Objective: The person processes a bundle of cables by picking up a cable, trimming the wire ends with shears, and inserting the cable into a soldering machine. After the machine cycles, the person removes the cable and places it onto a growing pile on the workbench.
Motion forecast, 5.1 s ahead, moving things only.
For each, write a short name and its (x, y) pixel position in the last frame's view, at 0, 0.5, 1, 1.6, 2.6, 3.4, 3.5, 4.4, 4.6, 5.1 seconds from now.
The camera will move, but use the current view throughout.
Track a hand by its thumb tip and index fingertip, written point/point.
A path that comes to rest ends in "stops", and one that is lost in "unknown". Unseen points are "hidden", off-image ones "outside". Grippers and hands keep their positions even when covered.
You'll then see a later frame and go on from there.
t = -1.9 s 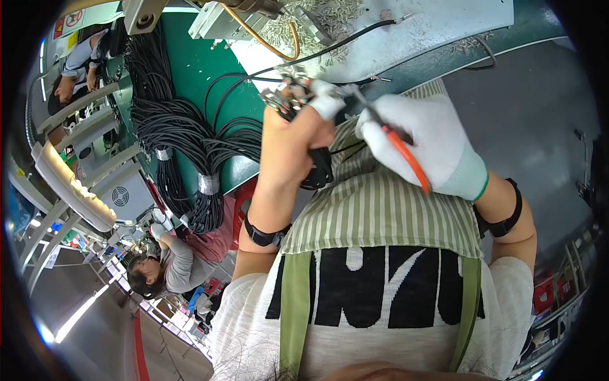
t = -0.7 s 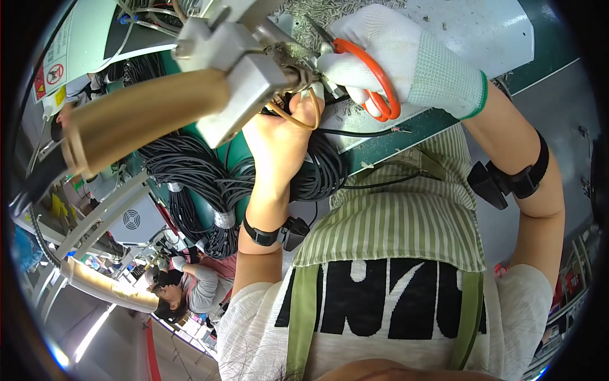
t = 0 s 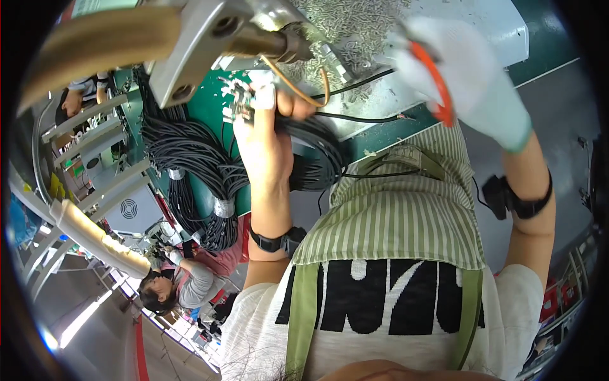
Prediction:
orange-handled shears: (424, 59) (418, 121) (406, 176) (412, 170) (399, 155) (374, 38) (375, 38) (362, 44) (399, 44) (412, 123)
bundle of black cables with metal connectors: (319, 148) (322, 162) (324, 156) (322, 162) (335, 184) (326, 148) (326, 147) (326, 148) (319, 136) (324, 155)
left hand: (278, 89)/(286, 89) (360, 156)/(346, 131) (362, 171)/(360, 146) (369, 138)/(350, 117) (357, 133)/(350, 117) (313, 64)/(310, 70) (314, 65)/(310, 71) (309, 71)/(310, 76) (274, 74)/(286, 87) (364, 153)/(342, 116)
right hand: (403, 89)/(406, 64) (386, 126)/(395, 130) (389, 166)/(396, 148) (399, 169)/(400, 152) (382, 154)/(391, 143) (345, 49)/(357, 59) (343, 47)/(358, 59) (339, 48)/(346, 61) (378, 58)/(388, 61) (379, 133)/(386, 124)

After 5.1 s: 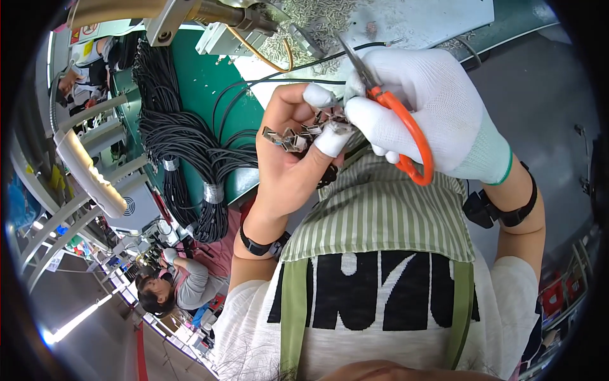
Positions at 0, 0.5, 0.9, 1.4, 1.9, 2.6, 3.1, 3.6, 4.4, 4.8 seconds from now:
orange-handled shears: (390, 102) (415, 124) (381, 168) (405, 159) (388, 149) (349, 33) (347, 27) (344, 25) (379, 107) (417, 100)
bundle of black cables with metal connectors: (309, 139) (324, 180) (305, 143) (318, 143) (327, 138) (316, 135) (318, 140) (318, 141) (326, 149) (321, 157)
left hand: (347, 135)/(325, 102) (346, 157)/(359, 140) (347, 148)/(344, 127) (357, 119)/(348, 104) (353, 123)/(343, 110) (296, 59)/(294, 56) (302, 72)/(298, 63) (300, 69)/(298, 61) (356, 145)/(355, 125) (357, 134)/(344, 104)
right hand: (358, 112)/(366, 106) (394, 137)/(398, 155) (369, 141)/(372, 123) (388, 152)/(399, 142) (384, 129)/(393, 122) (336, 43)/(338, 33) (333, 61)/(334, 45) (337, 59)/(332, 44) (370, 97)/(380, 84) (386, 112)/(388, 124)

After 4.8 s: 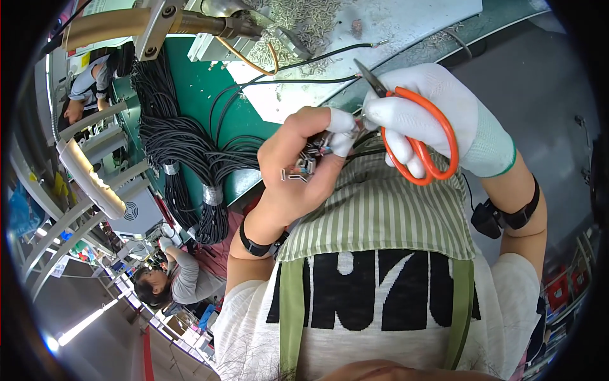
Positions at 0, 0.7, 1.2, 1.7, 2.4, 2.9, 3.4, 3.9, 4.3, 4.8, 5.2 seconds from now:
orange-handled shears: (404, 96) (415, 125) (398, 148) (394, 153) (377, 138) (338, 18) (332, 25) (327, 23) (329, 24) (329, 29) (328, 33)
bundle of black cables with metal connectors: (311, 157) (333, 180) (305, 142) (326, 158) (320, 170) (311, 139) (309, 141) (307, 141) (307, 135) (308, 142) (305, 143)
left hand: (346, 133)/(331, 104) (354, 167)/(364, 163) (352, 133)/(340, 117) (352, 130)/(345, 116) (324, 107)/(323, 94) (294, 58)/(286, 54) (294, 67)/(289, 64) (294, 66)/(287, 65) (290, 58)/(282, 59) (295, 71)/(288, 76) (293, 72)/(289, 78)
right hand: (372, 109)/(376, 122) (382, 149)/(392, 172) (397, 127)/(397, 100) (375, 150)/(391, 139) (356, 134)/(373, 133) (330, 48)/(327, 37) (319, 50)/(321, 44) (320, 53)/(318, 47) (310, 38)/(314, 30) (317, 60)/(321, 49) (322, 64)/(317, 52)

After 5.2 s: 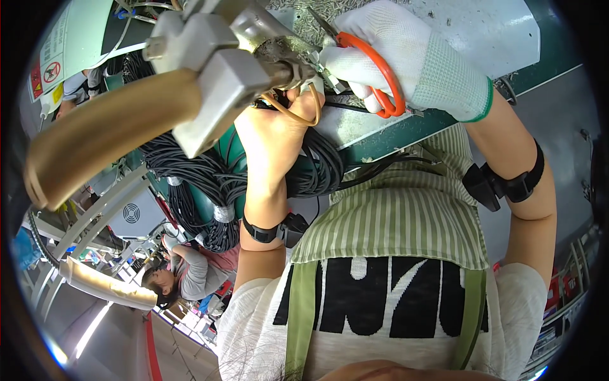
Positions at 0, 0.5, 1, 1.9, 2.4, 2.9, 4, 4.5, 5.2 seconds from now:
orange-handled shears: (356, 45) (385, 47) (401, 137) (406, 165) (404, 179) (399, 168) (392, 162) (390, 153) (480, 185)
bundle of black cables with metal connectors: (322, 164) (318, 147) (325, 152) (319, 158) (322, 154) (320, 148) (335, 187) (335, 187) (320, 177)
left hand: (311, 83)/(307, 90) (290, 79)/(291, 78) (359, 161)/(355, 127) (357, 158)/(341, 130) (358, 168)/(357, 147) (363, 145)/(352, 127) (340, 133)/(342, 123) (344, 122)/(345, 113) (368, 176)/(353, 155)
right hand: (347, 81)/(341, 65) (370, 62)/(373, 54) (371, 156)/(383, 130) (388, 145)/(393, 138) (385, 163)/(398, 154) (416, 155)/(418, 142) (378, 166)/(380, 157) (389, 148)/(390, 120) (433, 164)/(431, 140)

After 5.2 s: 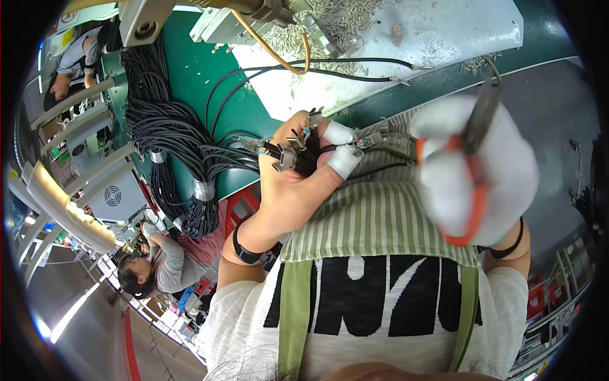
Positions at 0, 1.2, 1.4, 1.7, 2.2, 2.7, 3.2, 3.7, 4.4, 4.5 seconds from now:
orange-handled shears: (470, 154) (349, 24) (346, 30) (344, 29) (344, 26) (341, 17) (342, 21) (345, 23) (412, 111) (394, 122)
bundle of black cables with metal connectors: (304, 154) (302, 138) (300, 137) (301, 137) (303, 136) (298, 125) (300, 129) (304, 131) (311, 145) (312, 147)
left hand: (353, 155)/(338, 133) (293, 61)/(295, 61) (292, 63)/(294, 64) (296, 68)/(295, 65) (299, 62)/(295, 57) (293, 46)/(287, 52) (295, 54)/(290, 53) (300, 58)/(295, 56) (354, 140)/(348, 128) (350, 143)/(347, 130)
right hand: (421, 133)/(418, 111) (315, 37)/(338, 56) (316, 46)/(338, 63) (317, 46)/(335, 61) (315, 44)/(336, 58) (307, 29)/(330, 44) (321, 37)/(332, 50) (314, 32)/(334, 48) (395, 107)/(400, 101) (382, 109)/(390, 97)

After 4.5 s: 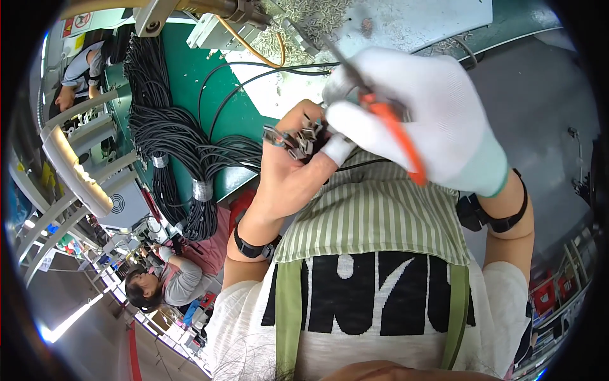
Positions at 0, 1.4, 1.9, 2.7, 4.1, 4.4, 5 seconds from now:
orange-handled shears: (381, 110) (376, 154) (381, 155) (393, 99) (329, 21) (338, 14) (390, 86)
bundle of black cables with metal connectors: (304, 143) (295, 132) (301, 159) (290, 160) (296, 141) (299, 127) (295, 143)
left hand: (342, 136)/(337, 125) (340, 134)/(330, 106) (326, 121)/(310, 105) (291, 86)/(288, 80) (294, 63)/(288, 63) (269, 52)/(278, 56) (336, 132)/(317, 95)
right hand: (367, 98)/(375, 88) (359, 131)/(367, 116) (360, 148)/(363, 132) (362, 100)/(367, 101) (303, 36)/(321, 53) (328, 40)/(329, 29) (355, 99)/(372, 115)

